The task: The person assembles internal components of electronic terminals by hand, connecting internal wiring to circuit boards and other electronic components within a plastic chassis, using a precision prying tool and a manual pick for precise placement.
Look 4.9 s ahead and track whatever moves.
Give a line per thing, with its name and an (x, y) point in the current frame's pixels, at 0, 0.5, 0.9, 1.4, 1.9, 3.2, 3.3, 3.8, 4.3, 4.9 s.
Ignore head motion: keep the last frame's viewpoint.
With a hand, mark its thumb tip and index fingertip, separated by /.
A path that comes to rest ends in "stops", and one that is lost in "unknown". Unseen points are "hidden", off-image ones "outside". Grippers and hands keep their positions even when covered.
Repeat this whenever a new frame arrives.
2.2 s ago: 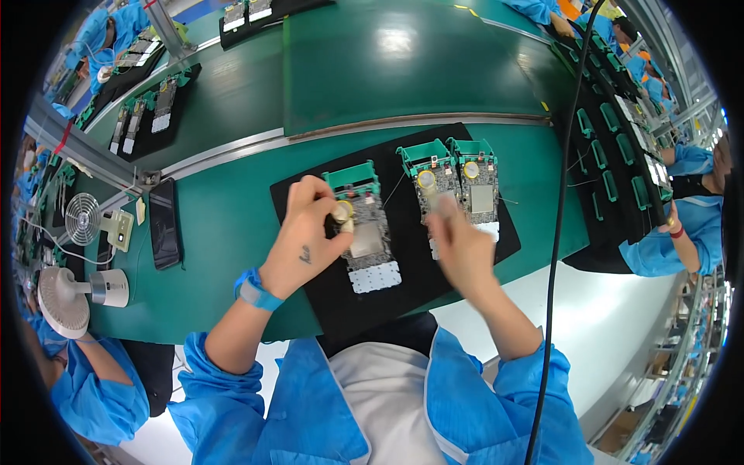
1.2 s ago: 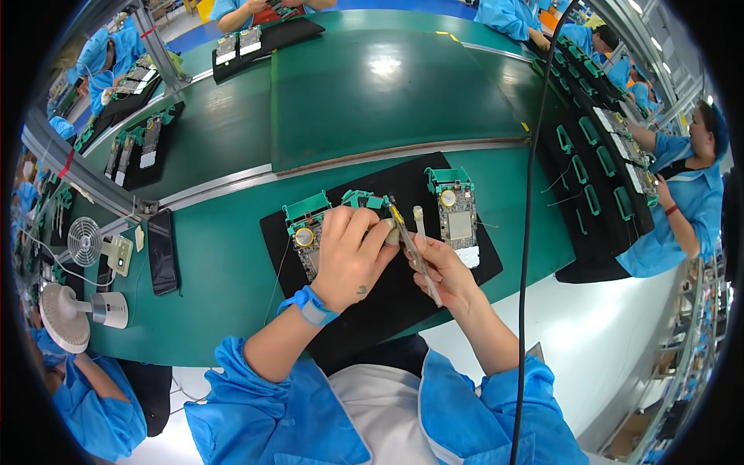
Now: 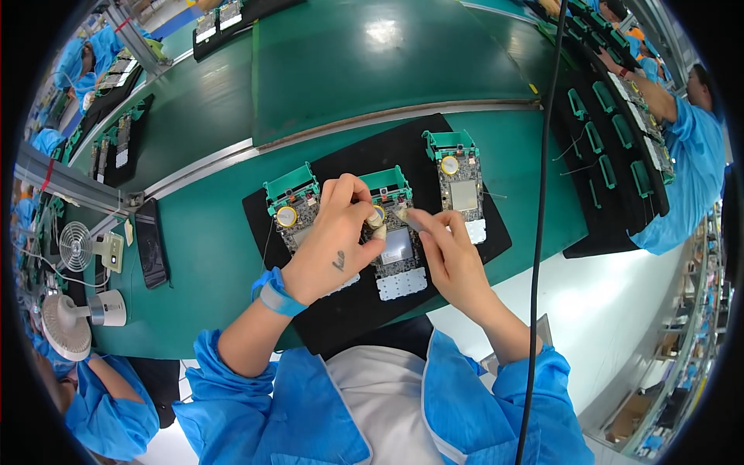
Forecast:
slim metal prying tool: (413, 219) (412, 226) (402, 234) (395, 231) (398, 232) (406, 226) (406, 227) (397, 236) (425, 240) (423, 239)
left hand: (373, 241)/(368, 222) (372, 240)/(365, 226) (374, 242)/(367, 225) (376, 245)/(367, 225) (374, 240)/(365, 223) (376, 243)/(370, 224) (376, 243)/(370, 226) (377, 244)/(368, 226) outside outside
right hand: (422, 236)/(414, 212) (424, 250)/(410, 222) (419, 255)/(402, 229) (410, 259)/(398, 229) (396, 233)/(396, 220) (422, 255)/(406, 224) (422, 256)/(406, 224) (413, 264)/(395, 231) (422, 254)/(423, 226) (422, 251)/(421, 224)

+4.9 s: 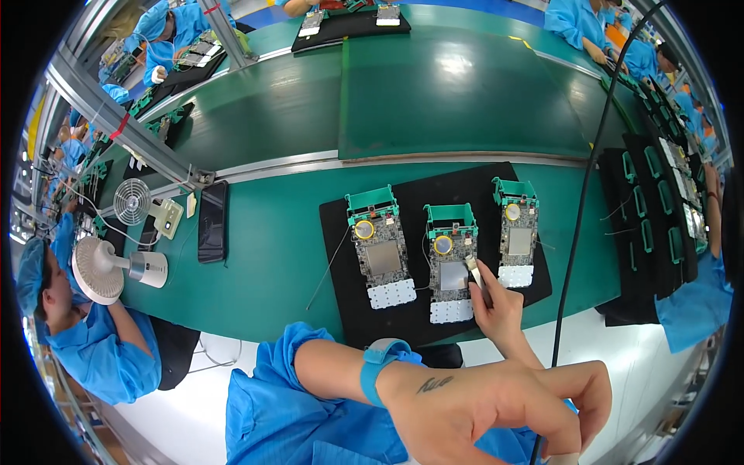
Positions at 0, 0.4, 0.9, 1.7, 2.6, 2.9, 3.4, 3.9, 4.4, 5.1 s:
slim metal prying tool: (477, 274) (550, 256) (539, 229) (526, 253) (524, 248) (523, 249) (523, 251) (510, 256) (550, 251) (557, 156)
black foam tray: (434, 256) (434, 256) (434, 256) (434, 256) (434, 256) (434, 256) (434, 256) (434, 256) (434, 256) (456, 127)
circuit board with green chassis: (380, 248) (380, 248) (380, 248) (380, 248) (380, 248) (380, 248) (380, 248) (380, 248) (380, 248) (417, 96)
circuit board with green chassis: (452, 264) (452, 264) (452, 264) (452, 264) (452, 264) (452, 264) (452, 264) (452, 264) (452, 264) (465, 119)
circuit board with green chassis: (518, 234) (518, 234) (533, 241) (508, 255) (506, 258) (505, 258) (504, 258) (500, 259) (504, 251) (511, 140)
left hand: outside (485, 268)/(492, 258) (511, 241)/(524, 216) (493, 252)/(502, 237) (496, 257)/(495, 239) (494, 258)/(494, 237) (496, 254)/(496, 238) (496, 258)/(496, 240) (332, 254)/(319, 237) (339, 175)/(342, 161)
right hand: (473, 285)/(478, 260) (530, 262)/(535, 255) (539, 237)/(524, 245) (516, 258)/(524, 245) (528, 272)/(530, 245) (527, 275)/(529, 249) (526, 277)/(525, 252) (514, 283)/(513, 255) (549, 255)/(556, 255) (541, 147)/(538, 150)

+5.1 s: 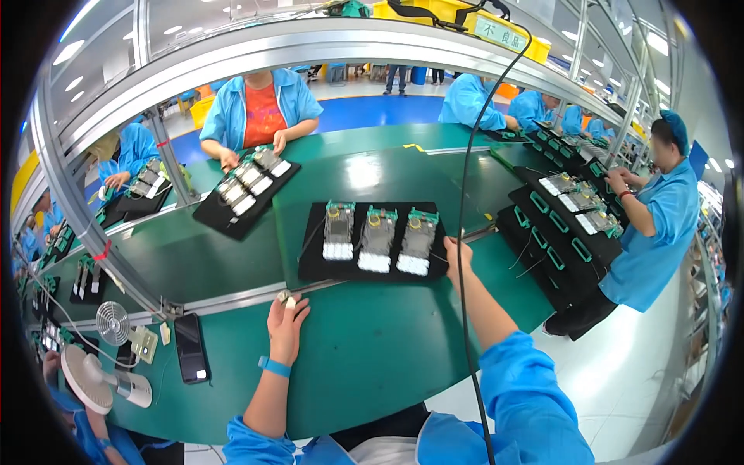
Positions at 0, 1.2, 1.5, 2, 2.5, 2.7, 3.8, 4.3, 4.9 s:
slim metal prying tool: (460, 236) (609, 264) (574, 307) (479, 293) (393, 337) (375, 339) (368, 339) (367, 346) (352, 358)
black foam tray: (372, 244) (201, 260) stops
circuit board with green chassis: (338, 230) (179, 270) stops
circuit board with green chassis: (377, 238) (196, 261) stops
circuit board with green chassis: (417, 241) (210, 251) stops
black foam tray: (574, 212) (580, 217) (495, 260) (381, 346) stops
circuit board with green chassis: (559, 185) (557, 183) (458, 227) (348, 359) (350, 357) (350, 357) (353, 357) (352, 357) (350, 363)
circuit board with green chassis: (579, 201) (577, 193) (500, 236) (381, 332) (389, 321) stops
circuit board with green chassis: (598, 222) (598, 210) (542, 253) (419, 319) (428, 313) stops
left hand: (291, 301)/(289, 290) (304, 301)/(306, 296) (352, 288)/(368, 291) (332, 418)/(325, 417) (327, 371)/(320, 359) (323, 361)/(318, 352) (337, 365)/(332, 353) (337, 366)/(330, 352) (337, 372)/(331, 358)
right hand: (445, 235)/(444, 238) (600, 252)/(595, 256) (559, 308)/(544, 300) (467, 306)/(472, 303) (399, 346)/(390, 332) (380, 346)/(374, 336) (376, 352)/(363, 330) (371, 360)/(370, 343) (352, 363)/(348, 352)

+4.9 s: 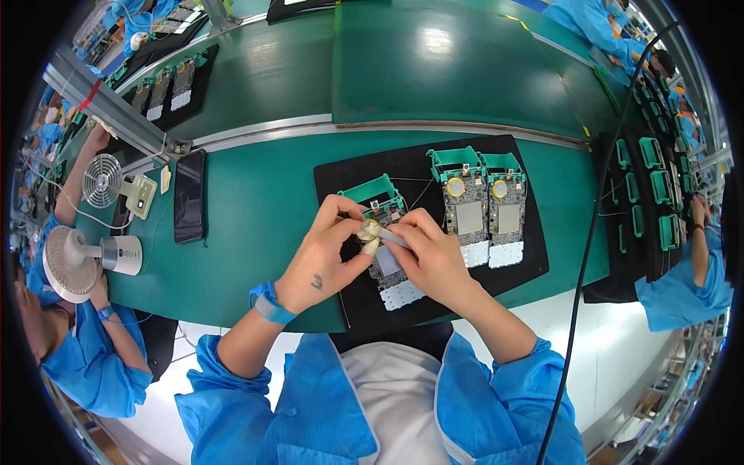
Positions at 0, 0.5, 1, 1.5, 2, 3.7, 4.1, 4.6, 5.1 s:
slim metal prying tool: (393, 237) (403, 228) (399, 237) (388, 245) (419, 224) (467, 207) (455, 205) (519, 195) (529, 203)
circuit board with green chassis: (465, 207) (465, 207) (465, 207) (465, 207) (465, 207) (465, 206) (466, 203) (465, 187) (465, 187)
circuit board with green chassis: (506, 210) (506, 210) (506, 210) (506, 210) (506, 210) (506, 210) (506, 210) (496, 211) (534, 219)
left hand: (368, 253)/(366, 232) (367, 257)/(363, 237) (366, 256)/(359, 239) (369, 255)/(364, 237) (388, 262)/(390, 232) (439, 206)/(436, 189) (439, 207)/(436, 189) (464, 232)/(480, 198) (505, 212)/(524, 191)
right hand: (391, 244)/(389, 228) (420, 260)/(408, 229) (416, 265)/(402, 237) (406, 272)/(387, 245) (430, 234)/(439, 223) (476, 232)/(471, 202) (459, 237)/(456, 205) (517, 198)/(520, 194) (529, 209)/(515, 215)

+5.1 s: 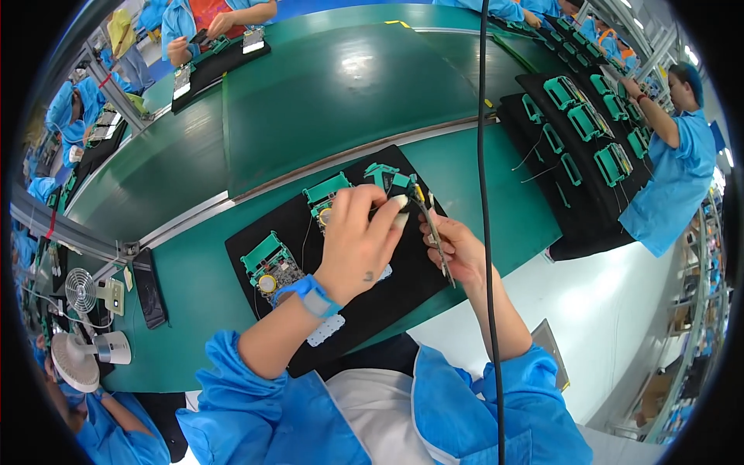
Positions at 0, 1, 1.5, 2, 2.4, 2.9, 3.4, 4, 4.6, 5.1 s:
slim metal prying tool: (431, 203) (418, 221) (440, 213) (429, 225) (419, 232) (434, 220) (418, 228) (474, 212) (449, 154) (339, 94)
black foam tray: (346, 258) (346, 258) (346, 258) (346, 258) (346, 258) (346, 258) (346, 258) (346, 258) (331, 188) (277, 94)
circuit board with green chassis: (282, 282) (282, 282) (282, 282) (282, 282) (282, 282) (282, 282) (282, 282) (282, 282) (255, 202) (221, 75)
circuit board with green chassis: (335, 215) (335, 215) (335, 215) (335, 215) (335, 215) (335, 215) (335, 215) (335, 215) (323, 161) (269, 73)
circuit board with green chassis: (425, 221) (416, 234) (417, 235) (416, 236) (414, 235) (417, 231) (414, 233) (418, 231) (397, 165) (303, 89)
left hand: (392, 226)/(398, 200) (397, 233)/(397, 217) (400, 235)/(395, 219) (399, 236)/(395, 220) (399, 235)/(394, 219) (401, 233)/(392, 219) (401, 236)/(389, 221) (274, 278)/(255, 255) (231, 221)/(236, 205) (247, 215)/(242, 202)
right hand: (432, 209)/(421, 221) (419, 226)/(421, 216) (446, 225)/(443, 210) (443, 247)/(434, 221) (431, 256)/(420, 229) (445, 241)/(438, 217) (433, 249)/(422, 226) (469, 225)/(475, 223) (438, 157)/(432, 168) (349, 100)/(346, 107)

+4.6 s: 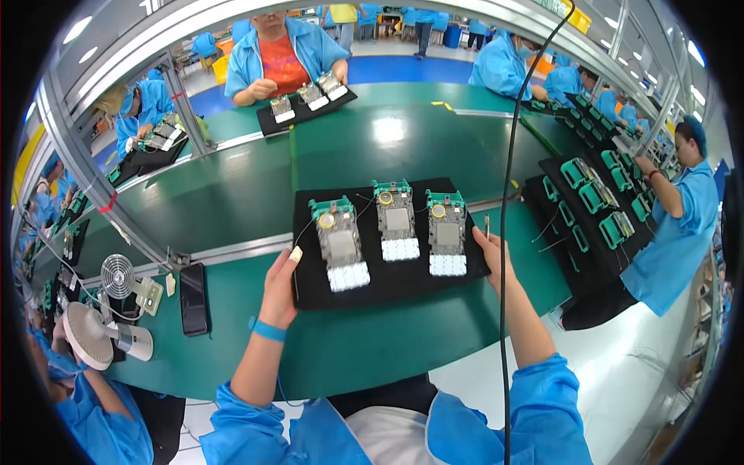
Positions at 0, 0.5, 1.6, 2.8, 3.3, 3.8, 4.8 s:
slim metal prying tool: (487, 227) (403, 166) (453, 315) hidden (388, 304) (360, 313) (363, 315)
black foam tray: (389, 244) (352, 153) (200, 196) stops
circuit board with green chassis: (339, 242) (314, 130) (175, 204) stops
circuit board with green chassis: (396, 220) (352, 136) (196, 190) stops
circuit board with green chassis: (446, 232) (373, 156) (218, 183) stops
black foam tray: (591, 203) (591, 203) (506, 264) (388, 306) stops
circuit board with green chassis: hidden hidden (484, 267) (374, 305) (363, 320) (357, 320) (356, 319)
left hand: (303, 254)/(306, 243) (312, 253)/(308, 242) (434, 261)/(438, 250) (350, 311)/(346, 290) (335, 321)/(332, 309) (339, 323)/(339, 309) (341, 324)/(339, 311)
right hand: (479, 228)/(471, 238) (411, 173)/(406, 178) (438, 320)/(435, 320) (381, 309)/(363, 311) (378, 315)/(378, 304) (363, 317)/(363, 308) (377, 337)/(362, 314)

